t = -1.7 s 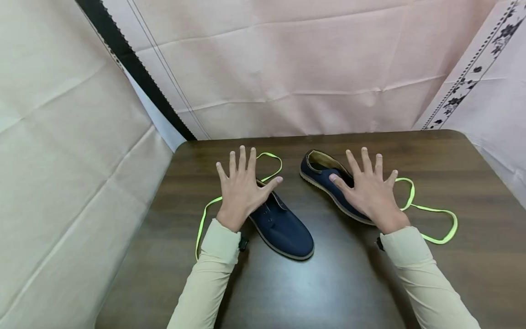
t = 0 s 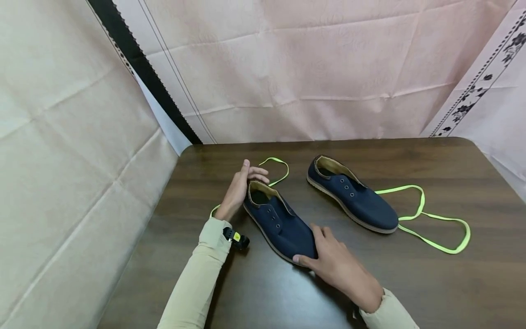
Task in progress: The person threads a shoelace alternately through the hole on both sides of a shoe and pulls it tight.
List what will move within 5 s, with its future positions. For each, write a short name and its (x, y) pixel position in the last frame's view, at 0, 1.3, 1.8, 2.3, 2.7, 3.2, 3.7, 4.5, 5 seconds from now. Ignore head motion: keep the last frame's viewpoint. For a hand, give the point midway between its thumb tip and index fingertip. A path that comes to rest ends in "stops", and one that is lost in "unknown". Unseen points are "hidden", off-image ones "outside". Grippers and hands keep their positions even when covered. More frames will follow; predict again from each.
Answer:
navy blue shoe: (282, 225) (289, 214) stops
neon green shoelace: (275, 182) (275, 182) (275, 182) (275, 182) (274, 182) (243, 178) (261, 182) (314, 268) (303, 301)
left hand: (256, 167) (247, 177) (249, 181) (240, 192) (239, 201) (236, 185) (258, 192) (304, 280) (288, 319)
right hand: (301, 239) (315, 215) (314, 215) (317, 217) (318, 217) (318, 214) (292, 220) (284, 212) (304, 200)

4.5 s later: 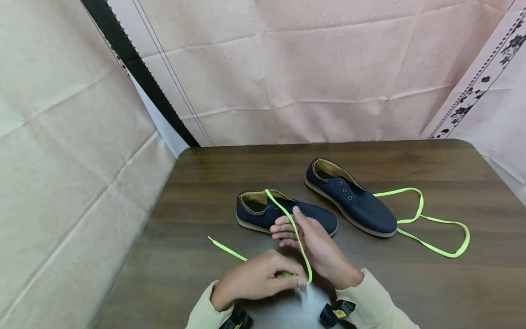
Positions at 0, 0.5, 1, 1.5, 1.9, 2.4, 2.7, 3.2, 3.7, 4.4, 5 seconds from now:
navy blue shoe: (284, 212) (284, 212) (284, 212) (284, 212) (286, 217) (288, 217) (290, 219) (292, 221) (294, 221) stops
neon green shoelace: (309, 277) (298, 312) (291, 307) (289, 302) (284, 321) (285, 321) (283, 322) (283, 327) stops
left hand: (301, 286) (285, 326) (281, 315) (275, 223) (280, 210) (284, 217) (287, 221) (289, 224) (291, 227) (291, 223) (293, 222)
right hand: (281, 216) (301, 204) (318, 198) (311, 209) (302, 223) (305, 228) (304, 233) (299, 243) (296, 244) (297, 234) (297, 233)

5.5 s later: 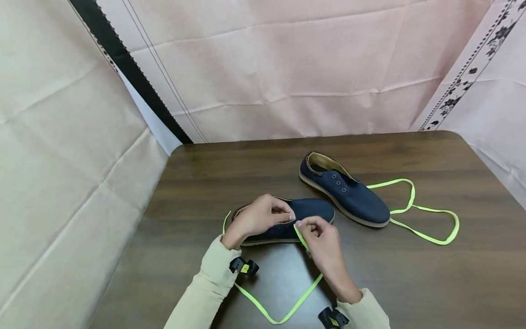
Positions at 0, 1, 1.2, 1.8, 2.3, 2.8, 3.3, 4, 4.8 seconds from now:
neon green shoelace: (277, 323) (283, 312) (282, 311) (283, 310) (283, 311) (284, 310) (284, 310) (285, 308) (293, 295)
left hand: (292, 218) (286, 192) (284, 186) (283, 199) (281, 204) (281, 198) (281, 198) (280, 204) (285, 187)
right hand: (295, 222) (287, 211) (286, 210) (287, 205) (291, 208) (294, 216) (292, 215) (286, 214) (287, 215)

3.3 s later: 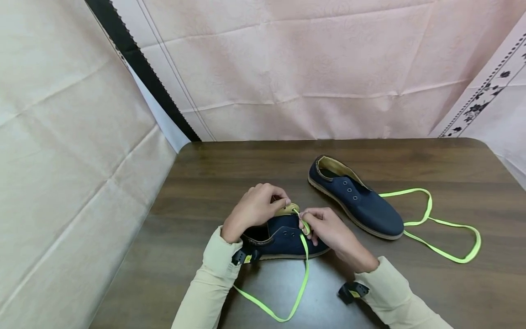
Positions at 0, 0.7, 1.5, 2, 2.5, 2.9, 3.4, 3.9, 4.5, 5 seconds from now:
neon green shoelace: (286, 320) (287, 318) (296, 305) (301, 281) (300, 260) (303, 249) (303, 247) (302, 246) (300, 236) (298, 225)
left hand: (288, 203) (286, 209) (292, 192) (294, 183) (292, 173) (297, 177) (300, 210) (297, 204) (293, 185) (290, 189)
right hand: (299, 221) (292, 220) (293, 221) (297, 218) (294, 210) (295, 204) (305, 196) (305, 204) (315, 224) (316, 251)

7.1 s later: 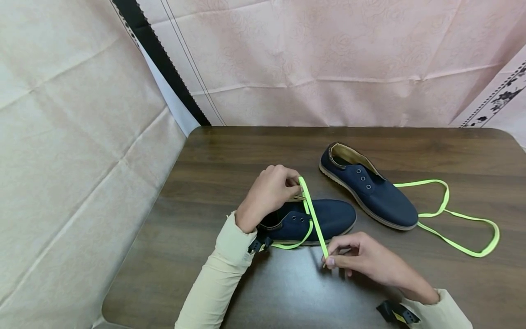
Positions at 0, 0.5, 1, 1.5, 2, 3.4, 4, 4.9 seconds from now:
left hand: (301, 189) (303, 181) (297, 204) (297, 216) (297, 217) (281, 210) (276, 201) (278, 175)
right hand: (325, 263) (321, 246) (316, 235) (309, 230) (308, 230) (306, 229) (312, 223) (303, 198)

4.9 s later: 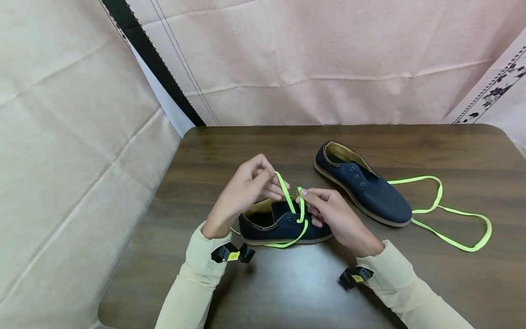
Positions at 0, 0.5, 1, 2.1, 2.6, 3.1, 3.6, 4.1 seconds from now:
left hand: (272, 174) (273, 162) (268, 155) (278, 179) (275, 180) (266, 152) (259, 143) (259, 142)
right hand: (298, 197) (299, 203) (296, 206) (295, 203) (296, 208) (295, 215) (298, 218) (303, 219)

